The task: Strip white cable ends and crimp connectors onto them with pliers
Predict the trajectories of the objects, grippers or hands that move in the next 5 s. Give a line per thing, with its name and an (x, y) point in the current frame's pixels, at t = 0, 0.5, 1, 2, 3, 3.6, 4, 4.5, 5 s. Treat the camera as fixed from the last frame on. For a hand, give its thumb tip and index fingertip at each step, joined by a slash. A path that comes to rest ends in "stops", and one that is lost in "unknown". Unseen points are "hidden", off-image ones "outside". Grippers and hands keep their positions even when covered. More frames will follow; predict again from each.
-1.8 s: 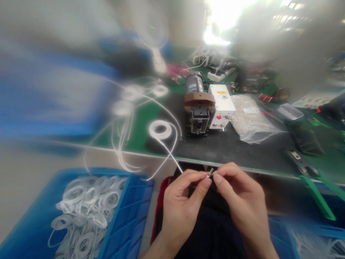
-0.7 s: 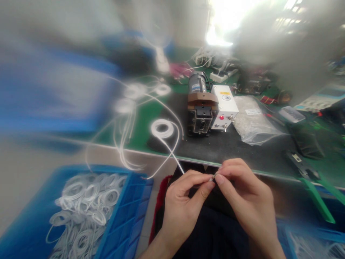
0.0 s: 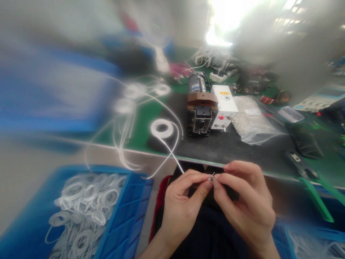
left hand: (211, 182)/(214, 181) (212, 184)/(215, 181) (211, 182)/(214, 179) (209, 186)/(214, 183) (207, 186)/(208, 188) (208, 186)/(209, 187) (210, 189)/(211, 191) (210, 188)/(213, 188) (210, 187)/(213, 187)
right hand: (219, 181)/(217, 181) (221, 184)/(216, 184) (220, 188)/(216, 187) (216, 180)/(214, 183) (212, 180)/(211, 188) (215, 182)/(215, 188) (213, 176)/(214, 186) (219, 186)/(215, 186) (219, 188)/(220, 197)

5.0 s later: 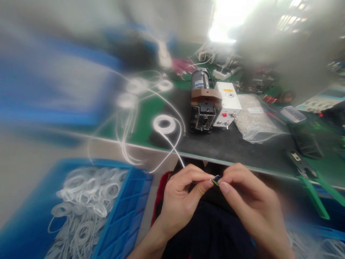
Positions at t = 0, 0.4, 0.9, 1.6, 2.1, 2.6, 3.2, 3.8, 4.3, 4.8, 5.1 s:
left hand: (213, 182)/(215, 181) (213, 185)/(216, 183) (213, 188)/(217, 186) (212, 187)/(216, 184) (213, 186)/(217, 190) (212, 185)/(215, 183) (209, 181)/(213, 180) (205, 179)/(209, 183) (205, 178)/(209, 182) (208, 181)/(210, 184) (207, 180)/(209, 185)
right hand: (221, 183)/(223, 191) (222, 183)/(224, 192) (223, 181)/(224, 185) (226, 189)/(222, 188) (220, 179)/(220, 183) (226, 182)/(221, 182) (215, 184)/(213, 183) (216, 187)/(216, 184) (217, 180)/(216, 182) (216, 174)/(217, 182) (213, 173)/(215, 181)

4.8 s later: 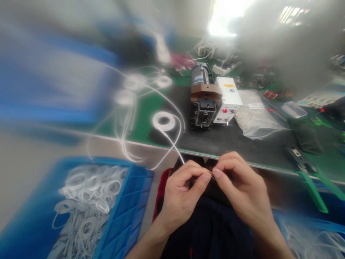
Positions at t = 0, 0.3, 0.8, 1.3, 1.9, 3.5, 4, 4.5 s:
left hand: (208, 177)/(210, 180) (207, 176)/(210, 181) (203, 173)/(205, 182) (199, 169)/(202, 175) (202, 171)/(204, 177) unknown
right hand: (216, 170)/(217, 178) (213, 170)/(215, 177) (213, 173)/(214, 180) (204, 173)/(205, 181) (210, 176)/(211, 183) unknown

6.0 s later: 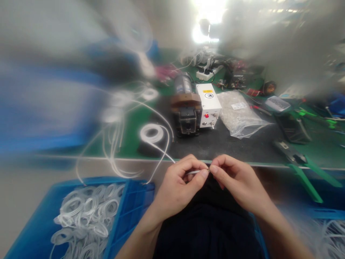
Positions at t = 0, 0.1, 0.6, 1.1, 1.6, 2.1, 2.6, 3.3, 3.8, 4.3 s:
coiled white cable: (152, 140) (152, 141) (152, 141) (154, 139) (174, 142) (181, 142) (181, 142) (183, 143) (177, 143) (176, 143)
green-handled crimping pliers: (297, 163) (297, 163) (297, 163) (297, 163) (297, 163) (297, 163) (297, 163) (306, 167) (266, 165) (264, 165)
left hand: (205, 171)/(206, 175) (205, 170)/(205, 176) (206, 173)/(207, 180) (218, 167)/(218, 175) (252, 163)/(254, 170) (254, 161)/(256, 168) (252, 158)/(254, 163) (256, 156)/(257, 160) (254, 161)/(259, 165) (254, 162)/(259, 167)
right hand: (210, 167)/(212, 174) (209, 167)/(211, 174) (213, 170)/(215, 179) (223, 167)/(223, 172) (263, 161)/(263, 170) (264, 158)/(264, 168) (282, 167)/(300, 153) (288, 183)/(279, 171) (254, 183)/(252, 179) (251, 180)/(251, 177)

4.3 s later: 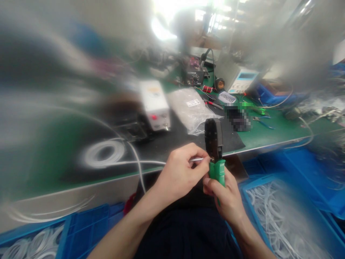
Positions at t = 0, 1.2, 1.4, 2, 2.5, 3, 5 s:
green-handled crimping pliers: (216, 160) (215, 159) (215, 159) (214, 159) (219, 161) (245, 150) (239, 147)
left hand: (204, 161)/(209, 164) (205, 159)/(209, 164) (205, 160)/(209, 164) (205, 160)/(208, 164) (205, 161)/(208, 165) (199, 158)/(199, 164) unknown
right hand: (205, 179)/(206, 175) (204, 178)/(206, 174) (204, 180)/(206, 175) (204, 178)/(205, 172) (210, 175)/(209, 170) (241, 159)/(250, 151) (205, 131)/(202, 138)

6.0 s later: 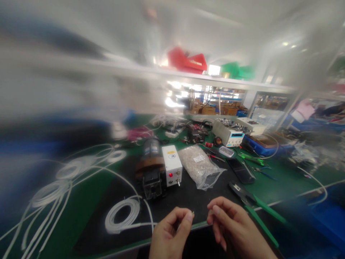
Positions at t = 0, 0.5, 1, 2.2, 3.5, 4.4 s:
small clear plastic connector: hidden (206, 216) (206, 217) (200, 226) (197, 234) (178, 218)
right hand: (213, 204)/(207, 209) (211, 214)/(206, 213) (208, 218)/(205, 213) (205, 230)/(197, 222) (200, 234)/(196, 231) (179, 243)/(177, 244)

